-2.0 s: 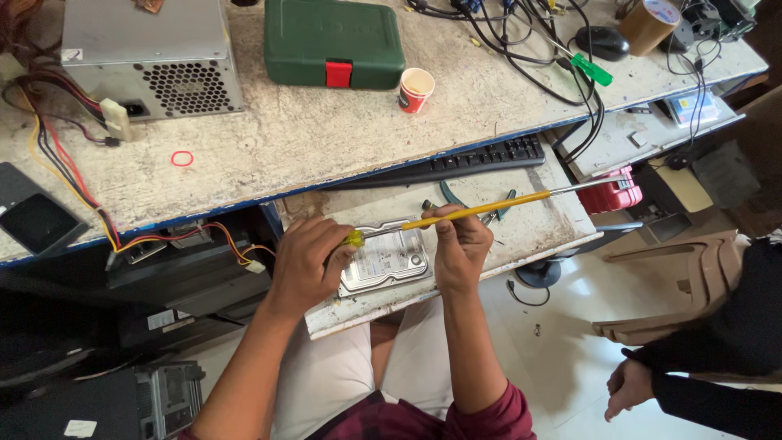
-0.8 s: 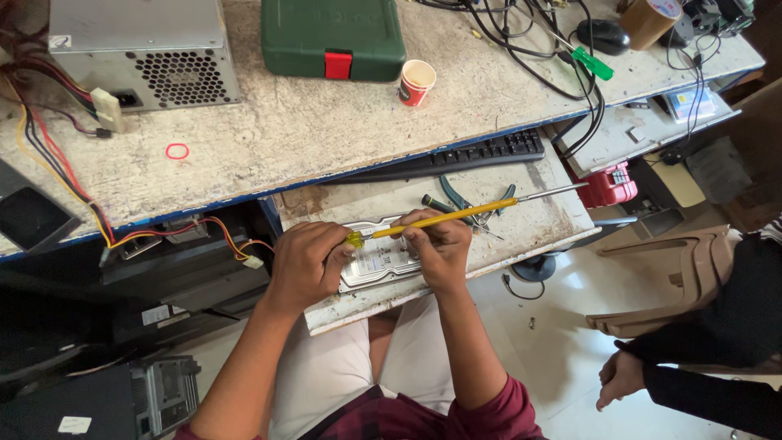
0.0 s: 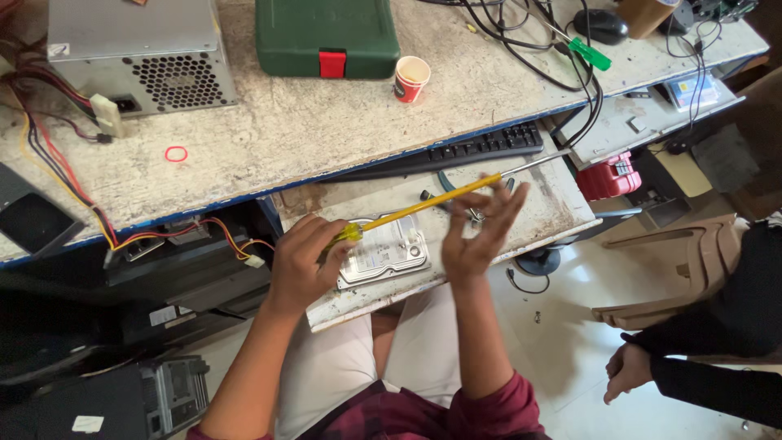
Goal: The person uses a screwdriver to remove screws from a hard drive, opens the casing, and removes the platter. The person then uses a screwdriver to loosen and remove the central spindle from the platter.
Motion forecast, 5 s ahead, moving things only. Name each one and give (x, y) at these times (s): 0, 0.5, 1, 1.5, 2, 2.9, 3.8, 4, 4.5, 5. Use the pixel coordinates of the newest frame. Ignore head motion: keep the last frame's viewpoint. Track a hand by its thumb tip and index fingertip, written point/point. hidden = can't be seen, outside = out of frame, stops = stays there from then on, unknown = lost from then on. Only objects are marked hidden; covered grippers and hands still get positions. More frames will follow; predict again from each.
long yellow screwdriver: (422, 205) (420, 221) (601, 161) (652, 143) (616, 187) (616, 206) (589, 140) (611, 261) (608, 270) (611, 170)
hard drive body with platter: (381, 253) (381, 253) (381, 247) (387, 244) (389, 242) (388, 243) (383, 235) (381, 234) (380, 233) (384, 227)
silver hard drive cover: (381, 249) (381, 249) (381, 243) (387, 231) (388, 229) (388, 230) (383, 225) (380, 224) (380, 223) (383, 217)
left hand: (353, 241)/(345, 221) (355, 264)/(345, 217) (370, 287)/(354, 206) (359, 244)/(353, 224) (371, 241)/(372, 223) (370, 238)/(373, 224) (363, 226)/(365, 220) (362, 221)/(362, 220) (363, 225)/(358, 211) (360, 220)/(353, 207)
right hand: (458, 199)/(527, 181) (485, 170)/(494, 157) (499, 168)/(501, 167) (515, 172)/(507, 175) (445, 220)/(458, 217) (437, 223)/(452, 225) (416, 209)/(426, 211) (412, 223)/(424, 226) (410, 222)/(426, 220) (418, 206)/(427, 206)

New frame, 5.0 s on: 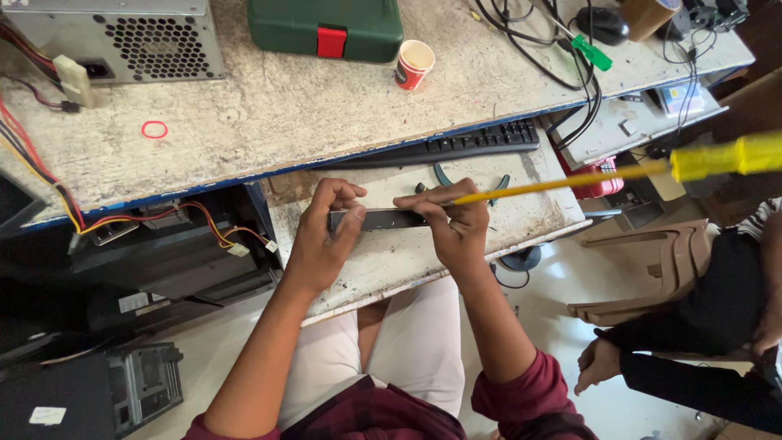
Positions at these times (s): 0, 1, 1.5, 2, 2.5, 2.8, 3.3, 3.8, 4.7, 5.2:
long yellow screwdriver: (623, 172) (615, 211) (621, 182) (554, 343) (592, 148) (587, 149) (597, 229) (514, 346) (594, 291) (592, 230)
hard drive body with platter: (382, 220) (385, 223) (383, 219) (377, 220) (385, 222) (383, 223) (382, 228) (382, 225) (392, 251) (386, 253)
silver hard drive cover: (382, 209) (385, 211) (383, 207) (375, 208) (383, 212) (381, 211) (381, 217) (381, 212) (390, 241) (389, 246)
left hand: (361, 213)/(354, 198) (367, 214)/(357, 196) (361, 209)/(350, 194) (360, 210)/(348, 192) (360, 212)/(346, 193) (360, 213)/(347, 196) (359, 214)/(347, 194) (360, 217)/(345, 201) (376, 282)/(360, 225) (372, 297)/(364, 219)
right hand: (422, 200)/(431, 200) (429, 204)/(436, 205) (410, 200)/(408, 203) (393, 223)/(420, 222) (426, 193)/(431, 198) (421, 193)/(420, 200) (417, 208)/(413, 213) (394, 229)/(410, 238) (468, 228)/(469, 237) (466, 206)/(463, 212)

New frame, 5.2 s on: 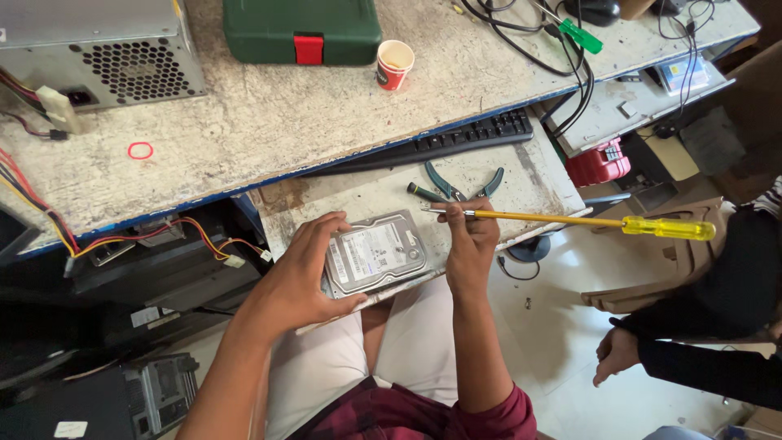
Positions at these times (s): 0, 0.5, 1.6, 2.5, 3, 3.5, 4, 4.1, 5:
long yellow screwdriver: (580, 221) (553, 179) (577, 192) (549, 181) (539, 181) (546, 167) (515, 50) (488, 50) (448, 76)
silver hard drive cover: (374, 251) (372, 251) (373, 231) (363, 196) (357, 191) (354, 185) (357, 188) (357, 186) (352, 190)
left hand: (360, 303)/(347, 224) (351, 299)/(348, 223) (351, 257)/(340, 213) (320, 166)/(353, 184) (310, 199)/(324, 183) (311, 208)/(308, 183) (318, 208)/(313, 187) (316, 205)/(312, 185) (310, 200)/(306, 192)
right hand: (452, 205)/(450, 211) (427, 215)/(428, 220) (451, 205)/(446, 214) (435, 208)/(427, 214) (436, 210)/(432, 217) (442, 208)/(439, 211) (495, 133)/(501, 130) (485, 136)/(496, 135) (489, 143)/(508, 149)

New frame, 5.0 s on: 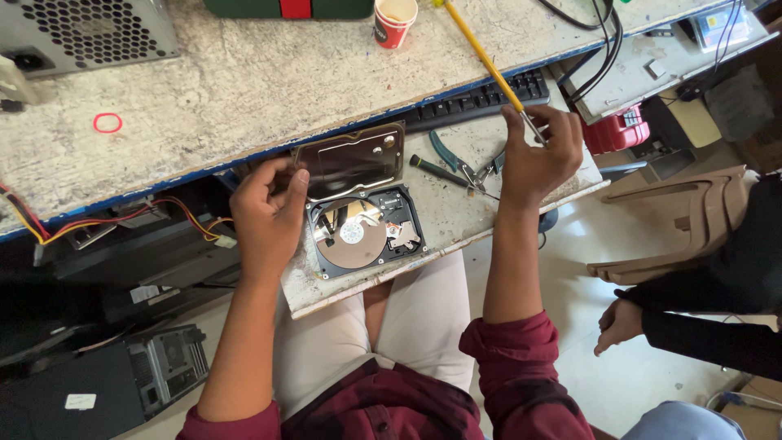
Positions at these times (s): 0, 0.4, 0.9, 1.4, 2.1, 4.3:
long yellow screwdriver: (462, 27) (462, 28) (429, 55) stops
left hand: (304, 173)/(301, 164) (299, 175)/(300, 166) (298, 173)/(296, 170) (292, 174)/(290, 169) (301, 186)/(298, 181) (286, 47)/(270, 54)
right hand: (506, 108)/(528, 116) (510, 107)/(532, 117) (448, 238)/(472, 222) (443, 260)/(472, 243) (426, 261)/(457, 243) (511, 135)/(514, 140)

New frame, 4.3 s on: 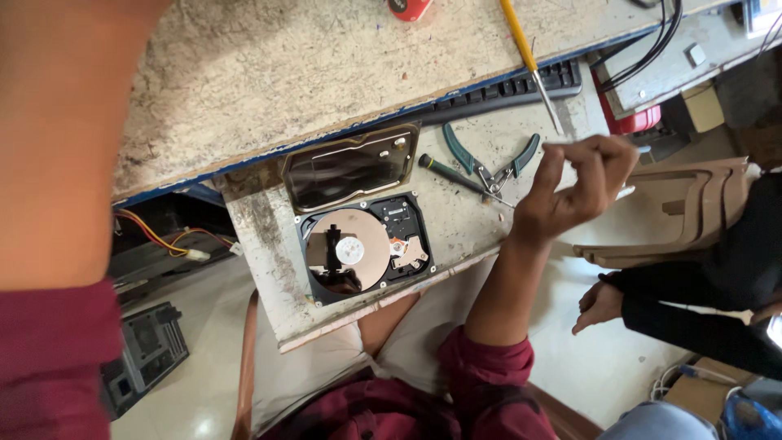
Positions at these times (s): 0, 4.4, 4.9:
left hand: (259, 11)/(236, 21) (257, 86)/(233, 70) (361, 274)/(303, 225)
right hand: (549, 148)/(550, 152) (378, 287)/(358, 260) (374, 284)/(353, 254)

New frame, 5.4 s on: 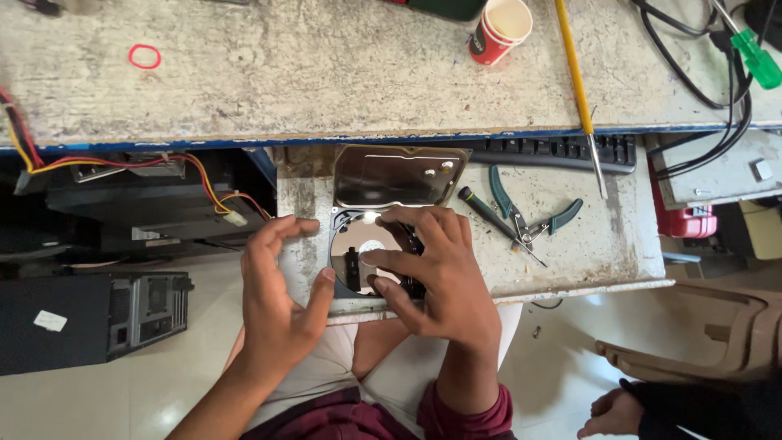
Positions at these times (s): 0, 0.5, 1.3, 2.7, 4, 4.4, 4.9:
left hand: (327, 273)/(292, 221) (331, 271)/(312, 225) (326, 274)/(313, 228) (322, 276)/(314, 231) (322, 278)/(319, 234) (325, 284)/(318, 231) (338, 317)/(341, 228)
right hand: (381, 284)/(371, 258) (381, 282)/(372, 255) (391, 286)/(376, 257) (405, 275)/(381, 246) (392, 296)/(373, 267) (451, 279)/(439, 252) (430, 310)/(452, 230)

